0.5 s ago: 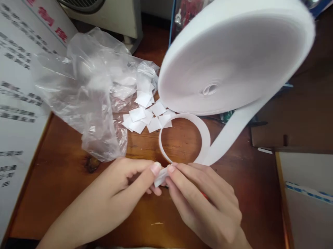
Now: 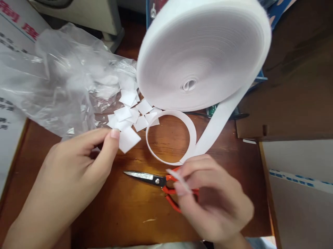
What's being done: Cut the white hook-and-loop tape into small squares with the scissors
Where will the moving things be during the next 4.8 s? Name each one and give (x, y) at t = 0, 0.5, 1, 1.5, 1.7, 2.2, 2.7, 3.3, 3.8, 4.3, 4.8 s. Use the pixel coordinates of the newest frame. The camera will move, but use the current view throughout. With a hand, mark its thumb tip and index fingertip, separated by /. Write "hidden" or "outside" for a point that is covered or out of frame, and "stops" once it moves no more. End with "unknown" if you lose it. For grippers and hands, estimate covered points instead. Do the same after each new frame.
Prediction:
white hook-and-loop tape strip on roll: (191, 138) (191, 138) (191, 142) (194, 133) (192, 132) (176, 141) (177, 138) (184, 132) stops
small white tape square: (178, 180) (162, 179) (137, 175) (138, 149) (147, 157) (157, 174) (157, 165) (156, 163) (156, 162) (158, 163) (160, 167)
small white tape square: (129, 139) (127, 135) (126, 131) stops
left hand: (109, 134)/(95, 160) (159, 178)/(161, 156) (140, 170)/(140, 176) (134, 146)/(138, 149) (139, 150)/(143, 156) (155, 170)/(152, 173) (157, 164)/(150, 160) (160, 170)/(153, 158) (156, 163)/(153, 157) (156, 165)/(152, 159) (163, 172)/(167, 163)
right hand: (184, 182)/(186, 192) (171, 174)/(171, 179) (198, 157)/(188, 157) (194, 147)/(189, 149) (196, 149)/(191, 152) (169, 170)/(151, 164) (168, 169)/(154, 153) (161, 170)/(154, 165) (159, 166)/(156, 161) (166, 164)/(161, 157) (170, 162)/(165, 166)

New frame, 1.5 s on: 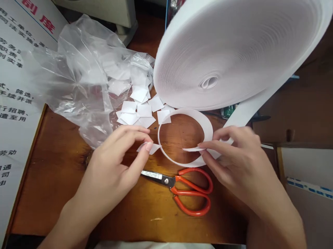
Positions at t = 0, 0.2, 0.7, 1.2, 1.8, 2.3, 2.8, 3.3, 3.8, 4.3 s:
white hook-and-loop tape strip on roll: (207, 135) (207, 133) (189, 142) (191, 139) (199, 133) (197, 133) (198, 133) stops
small white tape square: (150, 148) (162, 157) (171, 175) (171, 167) (170, 164) (169, 163) (172, 164) (173, 169) (172, 166) (170, 167)
left hand: (147, 145)/(151, 148) (153, 150)/(158, 156) (168, 171)/(165, 174) (170, 165)/(164, 161) (173, 171)/(168, 159) (170, 164)/(167, 157) (169, 166)/(166, 160) (176, 173)/(181, 165) (176, 172)/(177, 166) (174, 167)/(174, 169)
right hand: (209, 149)/(202, 151) (214, 152)/(210, 156) (183, 172)/(165, 166) (183, 171)/(169, 153) (174, 171)/(169, 167) (172, 167)/(170, 162) (180, 166)/(177, 159) (185, 164)/(180, 168) (180, 173)/(177, 159) (183, 162)/(180, 160)

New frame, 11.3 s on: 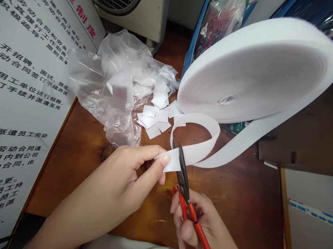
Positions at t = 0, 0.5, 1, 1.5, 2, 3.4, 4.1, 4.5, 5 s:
red-handled scissors: (185, 194) (185, 194) (184, 193) (184, 195) (192, 197) (192, 192) stops
white hook-and-loop tape strip on roll: (202, 150) (201, 149) (201, 147) (221, 148) (221, 148) (221, 148) (221, 148) (222, 151) (216, 139)
small white tape square: (170, 160) (170, 160) (169, 160) (167, 159) (147, 143) (193, 186) (184, 179) (183, 176) (185, 170)
small white tape square: hidden hidden hidden hidden hidden (165, 139) (169, 129) stops
left hand: (169, 158)/(156, 184) (167, 156)/(153, 182) (166, 156)/(154, 183) (166, 157)/(153, 183) (149, 145)/(143, 160) (163, 136)/(153, 153) (183, 182)/(192, 186) (179, 174)/(184, 184) (181, 168)/(188, 169)
right hand: (181, 226)/(172, 219) (179, 226)/(175, 219) (176, 224)/(173, 219) (169, 219)/(177, 218) (203, 209)/(199, 203) (208, 183)/(204, 195) (201, 185)/(199, 187) (234, 166)/(222, 156) (209, 162)/(200, 168)

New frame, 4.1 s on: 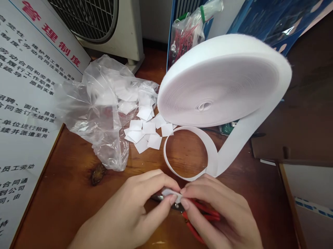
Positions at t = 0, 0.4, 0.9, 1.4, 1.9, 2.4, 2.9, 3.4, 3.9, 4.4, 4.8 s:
white hook-and-loop tape strip on roll: (211, 154) (213, 157) (200, 148) (194, 152) (195, 152) (195, 150) (194, 150) (195, 151) stops
small white tape square: (172, 195) (174, 191) (173, 184) (176, 185) (175, 184) (177, 183) (178, 182) (180, 186) (179, 184) (177, 186) (176, 186)
left hand: (172, 198)/(182, 201) (169, 189)/(176, 199) (169, 183)/(177, 182) (175, 186)/(177, 178) (181, 197)/(181, 186) (178, 184)/(183, 182) (176, 180)/(185, 180) (179, 201)/(191, 190) (178, 193)/(182, 202) (179, 188)/(175, 210) (178, 186)/(176, 207)
right hand: (190, 200)/(185, 204) (226, 171)/(213, 163) (196, 173)/(187, 180) (188, 180)/(171, 176) (185, 183)/(175, 176) (176, 184)/(174, 171) (177, 186)/(175, 170) (188, 177)/(183, 183) (187, 178)/(179, 180) (186, 183)/(178, 178) (186, 182)/(179, 191)

